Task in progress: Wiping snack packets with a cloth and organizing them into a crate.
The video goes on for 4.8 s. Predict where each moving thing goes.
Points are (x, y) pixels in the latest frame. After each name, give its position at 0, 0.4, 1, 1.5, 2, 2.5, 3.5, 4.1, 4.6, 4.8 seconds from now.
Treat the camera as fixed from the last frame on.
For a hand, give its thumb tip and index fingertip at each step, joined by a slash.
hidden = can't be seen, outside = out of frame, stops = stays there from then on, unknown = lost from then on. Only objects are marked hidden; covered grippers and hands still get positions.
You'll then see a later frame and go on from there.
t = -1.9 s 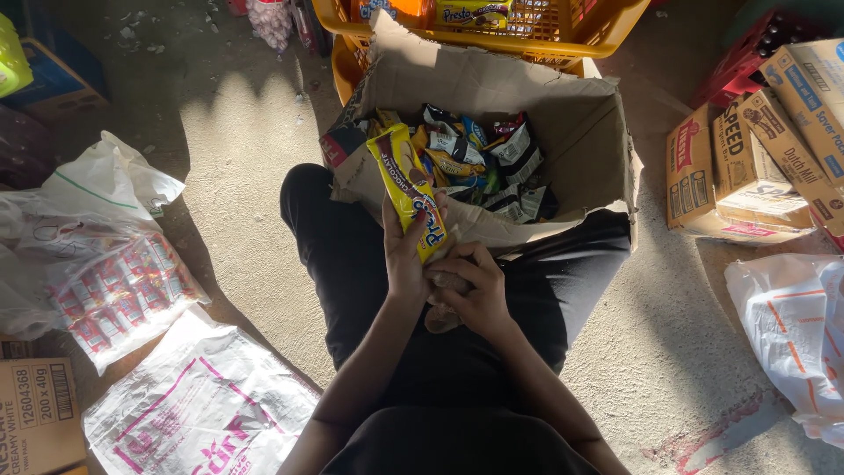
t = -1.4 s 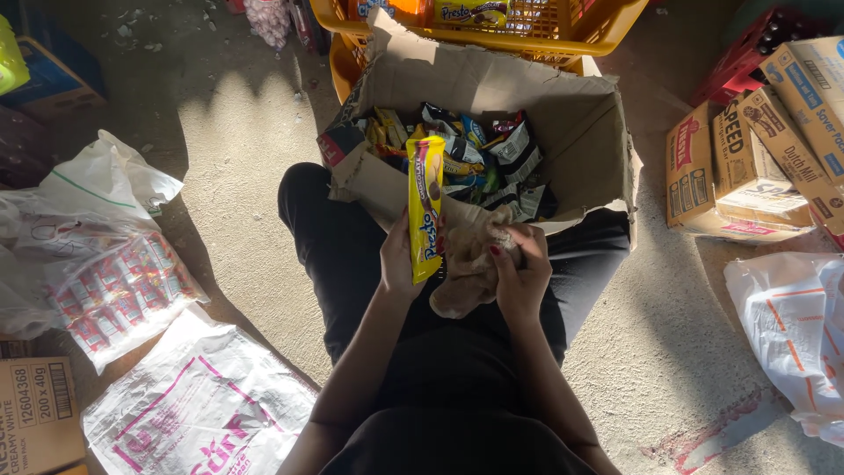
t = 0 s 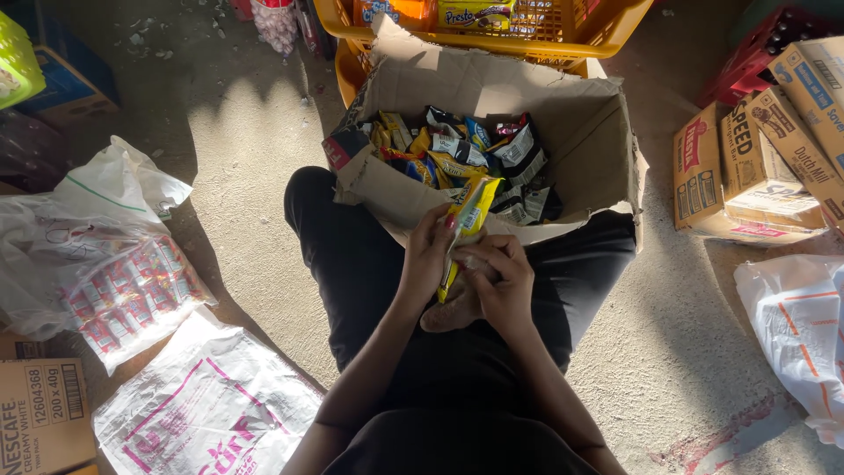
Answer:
yellow Presto snack packet: (466, 231) (471, 237) (479, 235) (473, 240) (468, 239) (463, 240) (485, 242) (495, 241) stops
brown wiping cloth: (460, 293) (499, 256) (496, 273) (488, 280) (505, 258) (490, 252) (498, 278) (491, 292) stops
left hand: (449, 222)/(453, 207) (471, 237)/(466, 210) (485, 248)/(471, 206) (484, 257)/(471, 196) (465, 234)/(465, 203) (470, 235)/(461, 214) (494, 263)/(479, 232) (491, 265)/(490, 229) (487, 262)/(489, 220) (491, 263)/(494, 223)
right hand: (463, 274)/(459, 254) (507, 238)/(509, 220) (508, 246)/(510, 224) (498, 251)/(511, 222) (513, 255)/(524, 238) (482, 254)/(490, 236) (514, 231)/(522, 230) (521, 232)/(524, 237) (509, 235)/(521, 240) (523, 232)/(528, 238)

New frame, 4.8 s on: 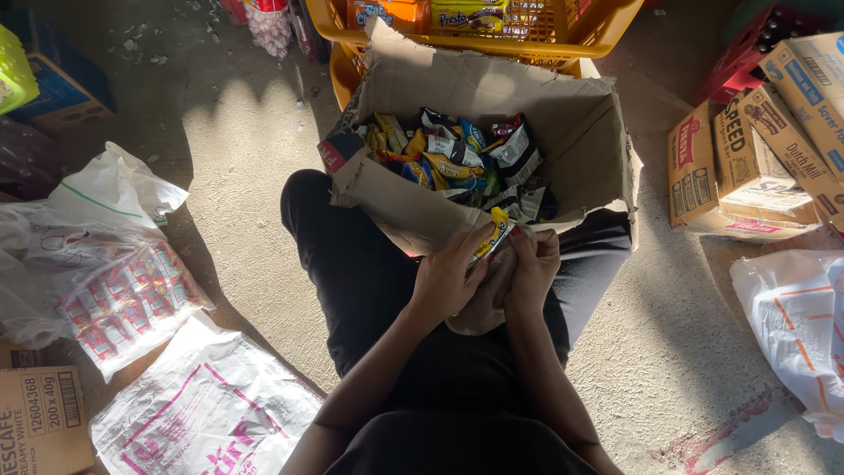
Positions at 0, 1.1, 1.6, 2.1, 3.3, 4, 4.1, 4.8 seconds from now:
yellow Presto snack packet: (491, 240) (475, 250) (472, 259) (473, 253) (472, 249) (499, 247) (490, 241) (496, 232)
brown wiping cloth: (488, 292) (482, 303) (483, 304) (482, 279) (476, 303) (506, 299) (509, 296) (507, 254)
left hand: (487, 263)/(489, 222) (472, 243)/(475, 236) (466, 236)/(466, 229) (465, 243)/(469, 229) (456, 248)/(457, 243) (474, 278)/(472, 255) (463, 262)/(461, 234) (482, 267)/(486, 227)
right hand: (519, 231)/(524, 237) (494, 253)/(500, 242) (489, 256)/(493, 245) (474, 254)/(489, 240) (473, 249)/(482, 243) (556, 240)/(546, 238) (557, 236)/(545, 235) (495, 261)/(507, 251)

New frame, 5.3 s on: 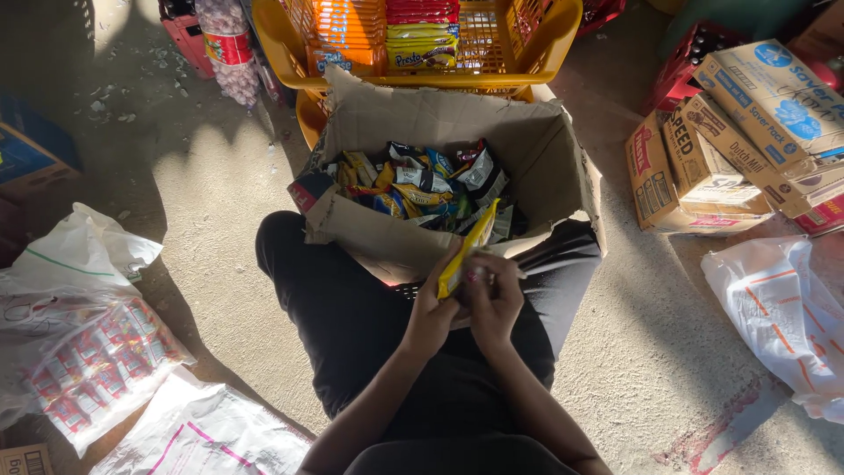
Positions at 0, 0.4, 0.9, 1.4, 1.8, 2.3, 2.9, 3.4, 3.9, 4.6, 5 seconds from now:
yellow Presto snack packet: (468, 251) (469, 258) (456, 268) (453, 269) (451, 272) (450, 274) (440, 279) (399, 290) (433, 311) (431, 313) (428, 306)
brown wiping cloth: (475, 284) (470, 294) (471, 286) (471, 285) (489, 269) (484, 272) (464, 309) (481, 297) (489, 290) stops
left hand: (456, 304)/(458, 244) (460, 302)/(463, 250) (452, 300)/(458, 251) (454, 295)/(456, 248) (449, 290)/(451, 251) (462, 279)/(462, 254) (456, 278)/(452, 249) (370, 265)/(386, 252) (403, 266)/(432, 258) (413, 267)/(439, 263) (407, 261)/(435, 259)
right hand: (473, 269)/(480, 256) (487, 259)/(485, 237) (473, 263)/(473, 235) (474, 262)/(468, 236) (454, 277)/(443, 254) (475, 263)/(466, 241) (468, 263)/(465, 256) (514, 264)/(519, 250) (448, 292)/(451, 275) (444, 291)/(443, 277) (439, 294)/(442, 278)

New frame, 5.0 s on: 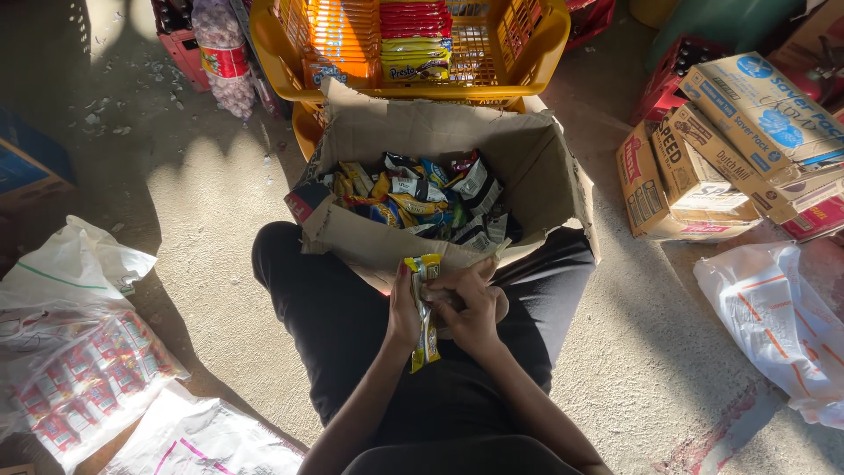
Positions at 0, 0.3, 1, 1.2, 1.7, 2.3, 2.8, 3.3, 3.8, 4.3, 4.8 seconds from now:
yellow Presto snack packet: (423, 313) (433, 322) (432, 323) (435, 328) (431, 328) (430, 325) (428, 328) (427, 327) (426, 320) stops
brown wiping cloth: (480, 293) (463, 304) (489, 301) (462, 308) (468, 310) (483, 305) (479, 311) (480, 308) (478, 304) (474, 308) (463, 309)
left hand: (402, 268)/(430, 266) (421, 275)/(437, 261) (420, 278)/(443, 274) (427, 281)/(443, 268) (418, 279)/(437, 272) (411, 277)/(443, 278) (406, 280)/(434, 271) (406, 281)/(434, 270) (403, 283)/(427, 260) (405, 285)/(423, 265) (410, 286)/(431, 264)
right hand: (434, 299)/(437, 284) (449, 283)/(452, 272) (440, 299)/(441, 287) (450, 288)/(451, 276) (448, 289)/(446, 277) (438, 293)/(437, 280) (435, 289)/(436, 277) (436, 288)/(438, 275) (436, 296)/(433, 275) (439, 297)/(436, 278) (446, 301)/(447, 282)

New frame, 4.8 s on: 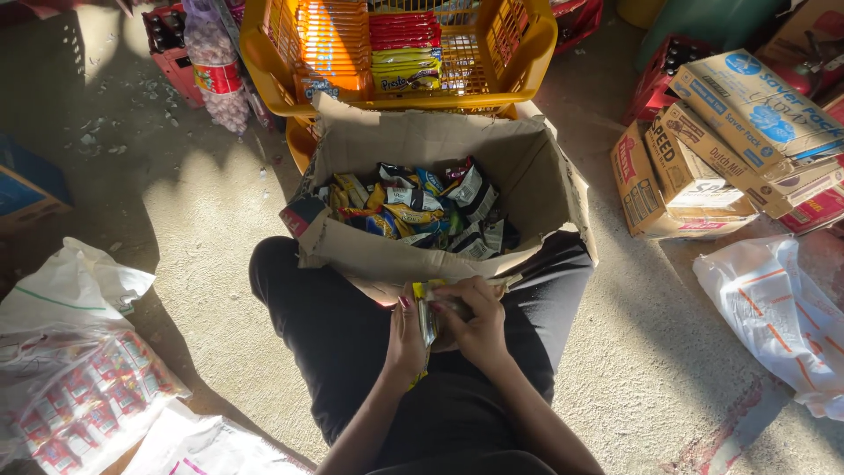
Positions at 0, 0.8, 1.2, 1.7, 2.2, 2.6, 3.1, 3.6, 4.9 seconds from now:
yellow Presto snack packet: (425, 327) (429, 324) (435, 322) (428, 311) (426, 295) (425, 311) (419, 304) (419, 300) (439, 334)
brown wiping cloth: (456, 318) (458, 323) (467, 315) (454, 317) (449, 327) (445, 340) (441, 339) (451, 339) (463, 321)
left hand: (403, 297)/(423, 274) (408, 304)/(429, 285) (449, 309)/(437, 283) (439, 310)/(438, 306) (435, 302)/(429, 275) (435, 313)/(435, 300) (427, 311)/(424, 281) (421, 300)/(417, 288) (429, 296)/(444, 297)
right hand: (439, 310)/(439, 291) (441, 313)/(437, 294) (464, 284)/(465, 268) (444, 301)/(441, 285) (440, 307)/(438, 289) (443, 300)/(444, 284) (436, 306)/(437, 285) (439, 310)/(440, 282) (447, 306)/(454, 290)

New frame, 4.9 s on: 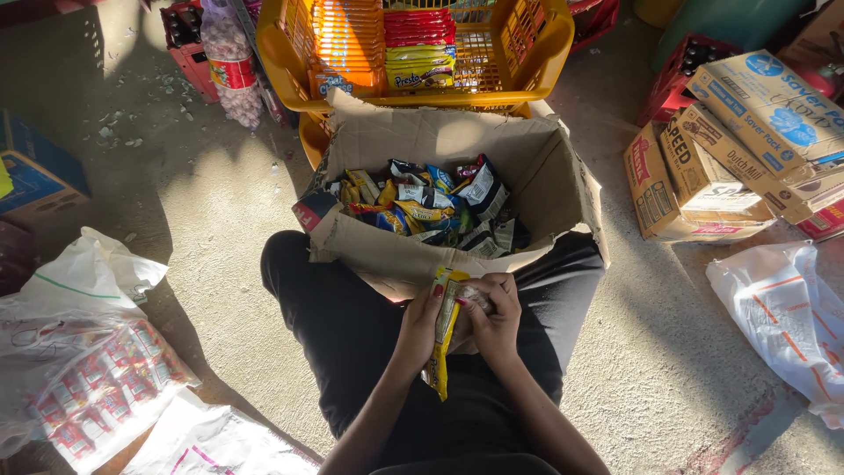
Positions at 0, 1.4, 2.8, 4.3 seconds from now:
yellow Presto snack packet: (444, 330) (419, 318) (401, 313) (413, 311)
brown wiping cloth: (470, 317) (487, 303) (471, 313) (499, 296)
left hand: (436, 291)/(451, 293) (406, 276)/(424, 273) (382, 275)/(401, 281) (403, 282)/(418, 248)
right hand: (454, 302)/(462, 286) (428, 299)/(428, 282) (404, 339)/(399, 321) (429, 292)/(436, 276)

